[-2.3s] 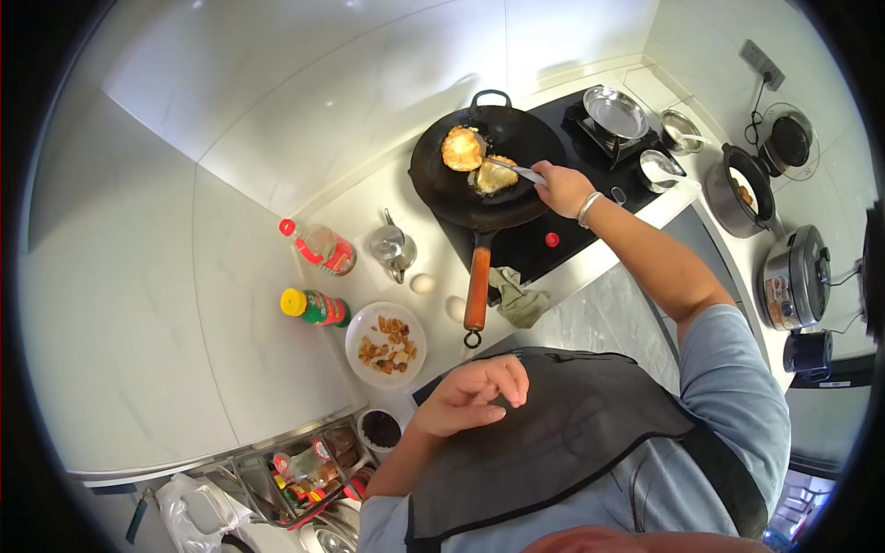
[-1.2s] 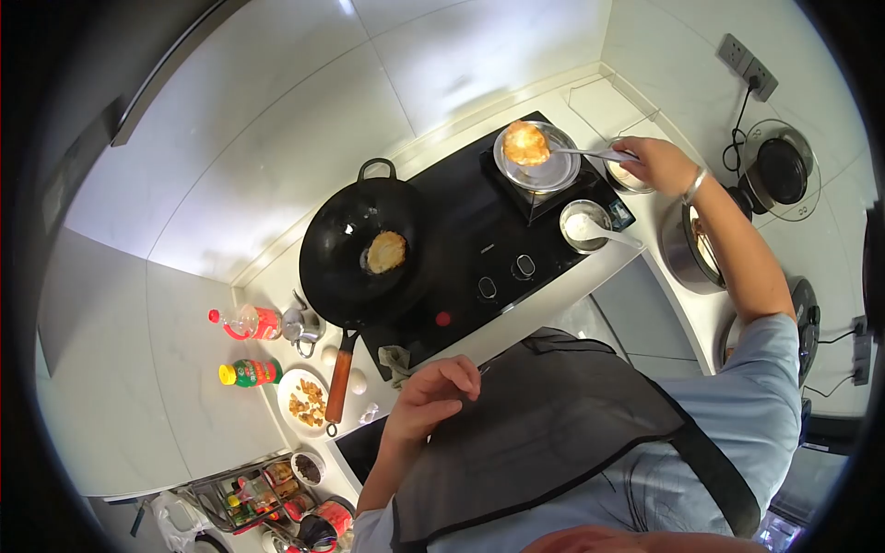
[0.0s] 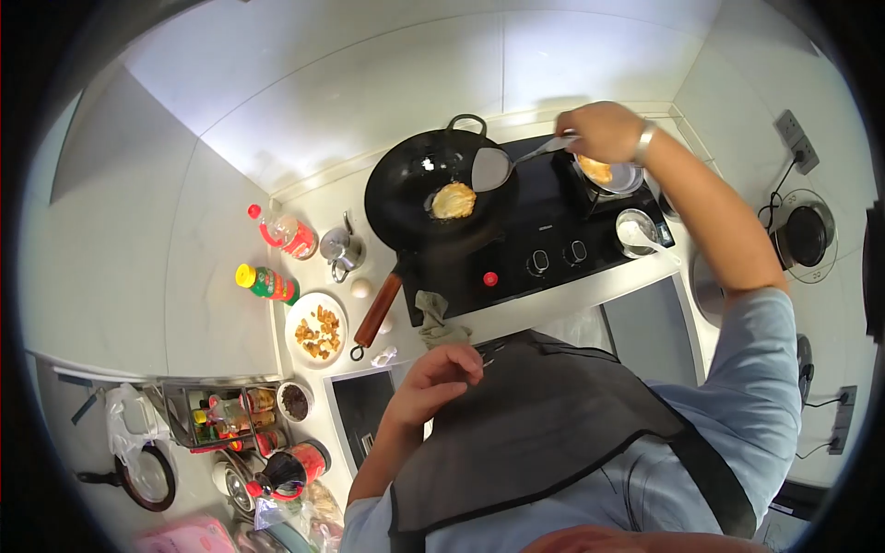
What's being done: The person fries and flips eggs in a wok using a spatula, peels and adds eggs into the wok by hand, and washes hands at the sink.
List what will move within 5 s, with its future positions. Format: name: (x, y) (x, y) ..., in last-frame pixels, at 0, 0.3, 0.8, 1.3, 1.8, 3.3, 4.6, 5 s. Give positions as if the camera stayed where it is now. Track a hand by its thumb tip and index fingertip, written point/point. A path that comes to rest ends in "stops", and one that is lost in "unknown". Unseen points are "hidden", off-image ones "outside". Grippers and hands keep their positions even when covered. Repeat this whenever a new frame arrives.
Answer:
metal spatula: (523, 158) (462, 146) (505, 186) (480, 180) (475, 228) (454, 237) stops
pale golden fried egg: (452, 202) (452, 202) (452, 202) (433, 195) (442, 204) (436, 171) stops
white egg (shell): (386, 324) hidden hidden hidden hidden (382, 315) (565, 322) (558, 319)
left hand: (465, 392)/(473, 372) (398, 437)/(399, 419) (372, 443)/(374, 426) (382, 431)/(387, 413) (385, 418)/(392, 399) (395, 321)/(381, 308) (491, 416)/(485, 388) (476, 409)/(469, 382)
right hand: (575, 147)/(566, 134) (483, 140)/(480, 139) (505, 153)/(517, 139) (492, 168)/(500, 160) (525, 267)/(508, 247) (551, 373)/(571, 343) (559, 329)/(574, 312) (553, 327)/(568, 310)

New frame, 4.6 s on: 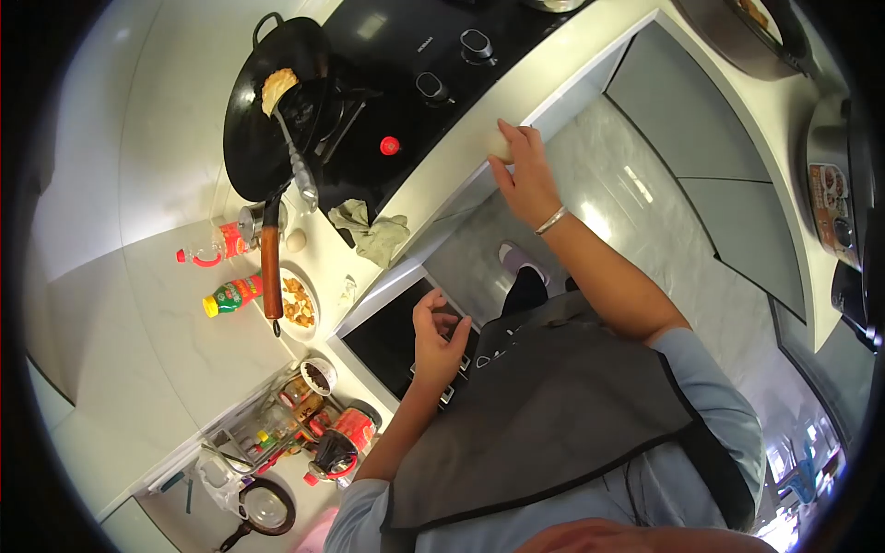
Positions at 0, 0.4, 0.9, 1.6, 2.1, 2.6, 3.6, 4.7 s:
white egg (shell): (501, 145) (486, 147) (437, 176) (191, 257) (203, 125) (230, 105) (240, 102) (211, 95)
sunny-side-up egg: hidden hidden hidden hidden hidden hidden (244, 103) (266, 116)
left hand: (466, 322)/(439, 289) (442, 320)/(417, 290) (390, 320)/(377, 281) (193, 284)/(169, 241) (204, 140)/(193, 110) (230, 115)/(221, 92) (239, 111)/(231, 88) (205, 116)/(199, 85)
right hand: (496, 160)/(505, 124) (486, 162)/(490, 127) (452, 157)/(430, 163) (189, 247)/(204, 230) (201, 122)/(213, 132) (227, 102)/(235, 113) (242, 97)/(248, 109) (227, 91)/(219, 86)

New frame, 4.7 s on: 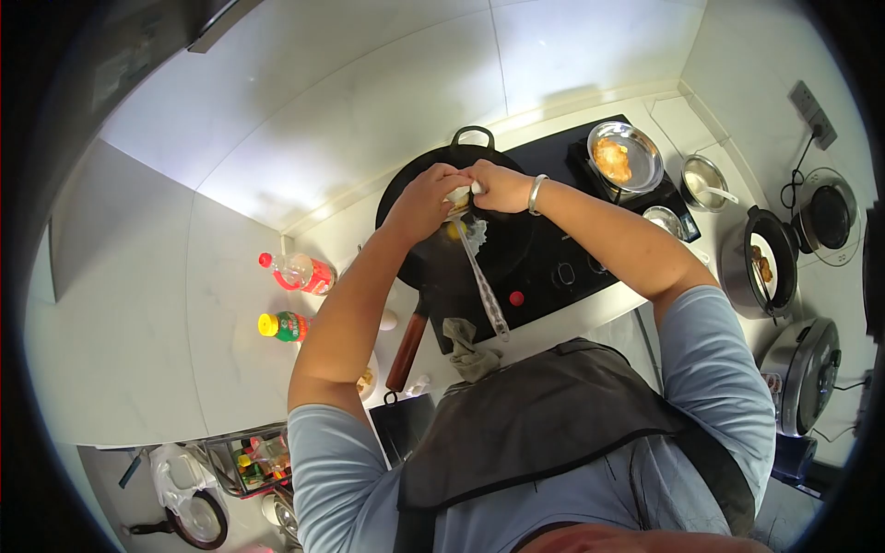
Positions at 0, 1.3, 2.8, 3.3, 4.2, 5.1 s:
white egg (shell): (463, 192) (458, 183) outside outside hidden hidden
left hand: (451, 205)/(470, 181) (459, 183)/(447, 172) outside outside outside outside
right hand: (477, 202)/(461, 184) (464, 201)/(461, 171) outside outside outside outside

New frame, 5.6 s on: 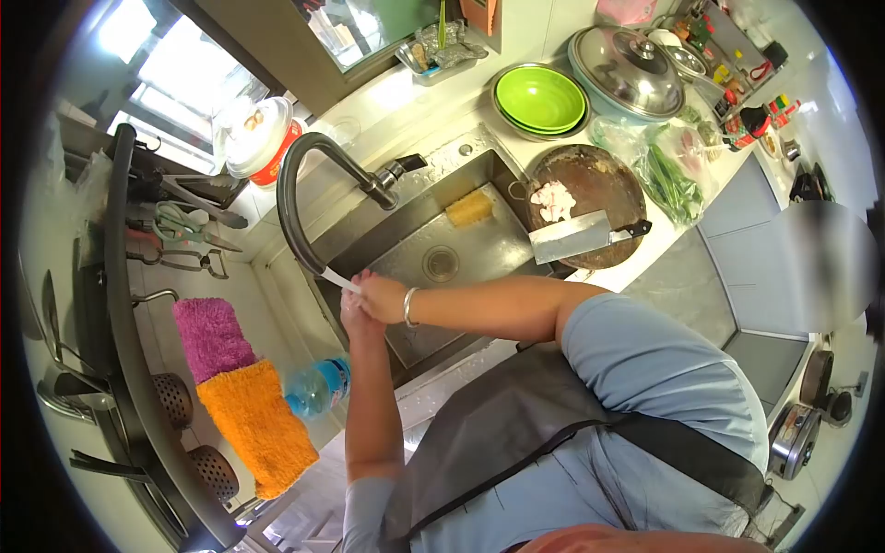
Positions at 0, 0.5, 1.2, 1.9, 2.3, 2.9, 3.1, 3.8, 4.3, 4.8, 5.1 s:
crumpled white tissue: hidden hidden hidden hidden (777, 184) (777, 184) (777, 184) (775, 179) (793, 193) (802, 196) (785, 210)
left hand: (349, 281)/(360, 275) (402, 286)/(405, 295) (429, 317)/(412, 284) (497, 292)/(476, 261) (743, 239)/(736, 220) (784, 196)/(785, 191) (788, 189)/(794, 183) (784, 181)/(780, 181) (800, 190)/(799, 192) (805, 193)/(805, 193) (794, 211)/(792, 205)
right hand: (359, 304)/(365, 292) (414, 265)/(409, 257) (424, 261)/(435, 248) (673, 281)/(657, 252) (748, 260)/(743, 247) (803, 228)/(802, 225) (804, 226)/(804, 222) (805, 238)/(804, 234) (804, 221)/(802, 219) (814, 207)/(817, 197) (797, 215)/(798, 212)

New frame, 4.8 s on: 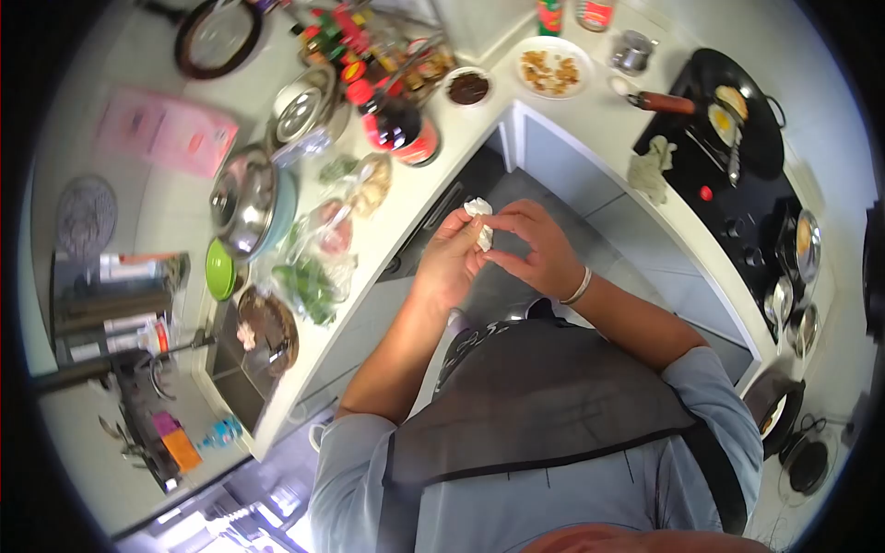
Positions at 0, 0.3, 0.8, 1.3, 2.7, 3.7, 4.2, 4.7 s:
crumpled white tissue: (480, 221) (349, 317) (279, 410) hidden hidden hidden hidden hidden
grey-green cloth: (651, 169) (651, 169) hidden hidden (655, 168) (642, 177) (631, 166) (641, 114)
left hand: (475, 217)/(480, 214) (336, 328)/(336, 316) (275, 421)/(276, 424) (299, 456)/(292, 461) (464, 254)/(465, 246) (653, 148)/(657, 172) (639, 139)/(646, 154) (626, 147)/(633, 124)
right hand: (495, 249)/(491, 221) (347, 331)/(347, 325) (271, 420)/(269, 417) (264, 412)/(261, 407) (651, 180)/(660, 169) (652, 156)/(644, 153) (643, 150)/(652, 144) (719, 215)/(720, 214)

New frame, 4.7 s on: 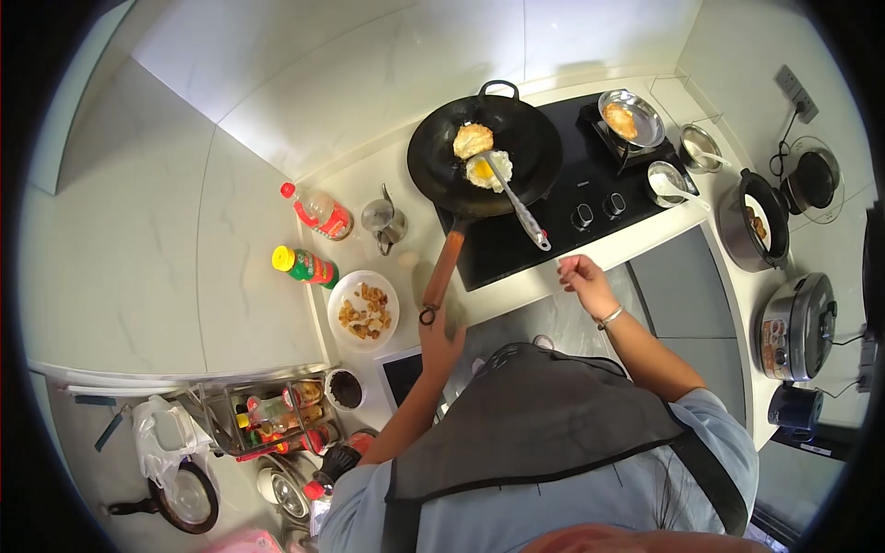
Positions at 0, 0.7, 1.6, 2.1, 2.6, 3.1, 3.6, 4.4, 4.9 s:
metal spatula: (510, 195) (514, 175) (512, 175) (517, 174) (512, 168) (525, 176) (524, 164) (536, 115) (508, 135)
pale golden fried egg: (473, 140) (471, 141) (469, 143) (470, 146) (469, 144) (472, 152) (470, 153) (467, 152) (460, 161)
left hand: (461, 323)/(444, 303) (443, 407)/(437, 404) (440, 403)/(439, 401) (439, 405)/(438, 403) (439, 404)/(436, 402) (439, 407)/(436, 405) (437, 403)/(438, 401) (437, 409)/(438, 408) (437, 416)/(437, 415)
right hand: (562, 272)/(562, 265) (539, 204)/(542, 193) (535, 203)/(539, 192) (542, 197)/(546, 185) (539, 195)/(542, 182) (552, 198)/(553, 184) (563, 188)/(564, 170) (563, 110)/(565, 109) (544, 122)/(541, 125)

